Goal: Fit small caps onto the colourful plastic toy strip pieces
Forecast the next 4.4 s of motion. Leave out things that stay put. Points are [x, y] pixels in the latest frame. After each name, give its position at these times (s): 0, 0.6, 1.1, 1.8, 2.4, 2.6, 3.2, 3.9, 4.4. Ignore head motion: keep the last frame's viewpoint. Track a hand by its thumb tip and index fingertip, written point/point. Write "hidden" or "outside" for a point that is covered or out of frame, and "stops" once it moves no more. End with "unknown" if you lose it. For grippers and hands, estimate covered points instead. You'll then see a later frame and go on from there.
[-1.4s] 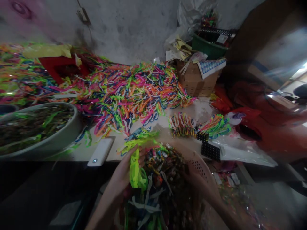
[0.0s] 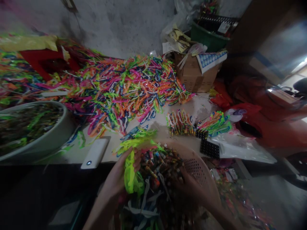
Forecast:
neon green plastic strip bunch: [132, 175] [164, 175] [153, 170] [167, 175] [162, 166] [167, 165] [163, 166] [132, 165] [134, 167]
handful of small white-ended cylindrical caps: hidden [179, 180] [187, 172] [184, 169] [191, 160] [187, 164] [190, 166] [203, 181] [199, 189]
left hand: [135, 149]/[136, 155] [173, 181]/[174, 175] [164, 171]/[161, 169] [177, 183]/[175, 179] [174, 169]/[170, 167] [175, 168]/[172, 163] [170, 166]/[169, 162] [166, 179]/[178, 173] [172, 187]/[179, 182]
right hand: [175, 181]/[172, 171] [167, 188]/[164, 172] [176, 174]/[173, 166] [177, 173]/[174, 171] [185, 170]/[183, 161] [183, 164]/[177, 161] [182, 165]/[178, 163] [188, 186]/[186, 179] [189, 194]/[185, 191]

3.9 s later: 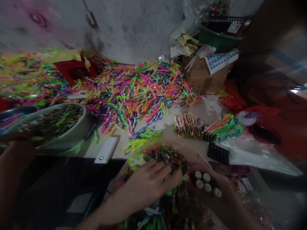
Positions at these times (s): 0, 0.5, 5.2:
handful of small white-ended cylindrical caps: [205, 183] [201, 190] [204, 140]
left hand: [168, 177]/[180, 172] [173, 185]/[181, 182] unknown
right hand: [190, 186]/[189, 179] [191, 195]/[187, 191] [196, 140]/[199, 137]

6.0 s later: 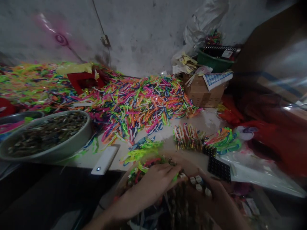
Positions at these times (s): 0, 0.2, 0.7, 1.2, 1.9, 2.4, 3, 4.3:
handful of small white-ended cylindrical caps: [199, 184] [198, 187] [199, 193] [199, 161] [198, 142] [198, 140] [182, 168] [181, 183]
left hand: [180, 181]/[182, 169] [174, 179]/[183, 167] [176, 182]/[185, 170] [172, 179]/[175, 172] [158, 152]/[163, 143] [158, 160]/[160, 157] [167, 170]/[169, 167] [170, 185]/[177, 177]
right hand: [188, 187]/[185, 176] [187, 191]/[185, 173] [189, 196]/[184, 184] unknown

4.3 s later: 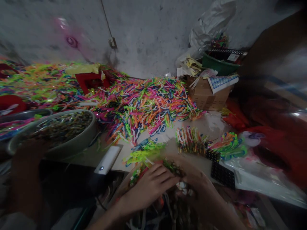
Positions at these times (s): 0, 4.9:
green and white plastic strip bunch: [146, 152] [154, 147]
left hand: [173, 190]/[181, 182] [160, 142]/[160, 143]

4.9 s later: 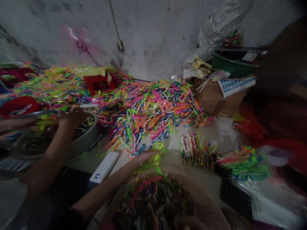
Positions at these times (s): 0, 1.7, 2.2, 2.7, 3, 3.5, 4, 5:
green and white plastic strip bunch: [154, 157] [161, 145] [162, 150] [176, 146] [184, 203] outside outside outside
handful of small white-ended cylindrical caps: hidden hidden hidden [211, 204] [216, 215] [216, 229] [214, 229] outside
left hand: [161, 152]/[162, 153] [161, 147]/[159, 143] [162, 152]/[161, 148] [179, 158]/[176, 145] outside/[193, 192] [187, 224]/[190, 205] [188, 229]/[187, 208] [169, 224]/[175, 206]

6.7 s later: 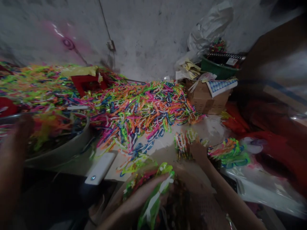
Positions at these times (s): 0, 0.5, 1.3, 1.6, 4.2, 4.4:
green and white plastic strip bunch: [157, 192] [165, 199] [170, 211] outside [166, 203] [169, 202]
handful of small white-ended cylindrical caps: [201, 143] [186, 183] [198, 201] [202, 218] hidden [187, 204]
left hand: [170, 171]/[178, 177] [168, 168]/[180, 180] [172, 206]/[182, 196] [171, 209]/[185, 204] [169, 186]/[172, 188] [169, 192]/[175, 187]
right hand: [191, 143]/[193, 144] [178, 179]/[176, 181] [193, 203]/[191, 191] [196, 220]/[192, 205] unknown

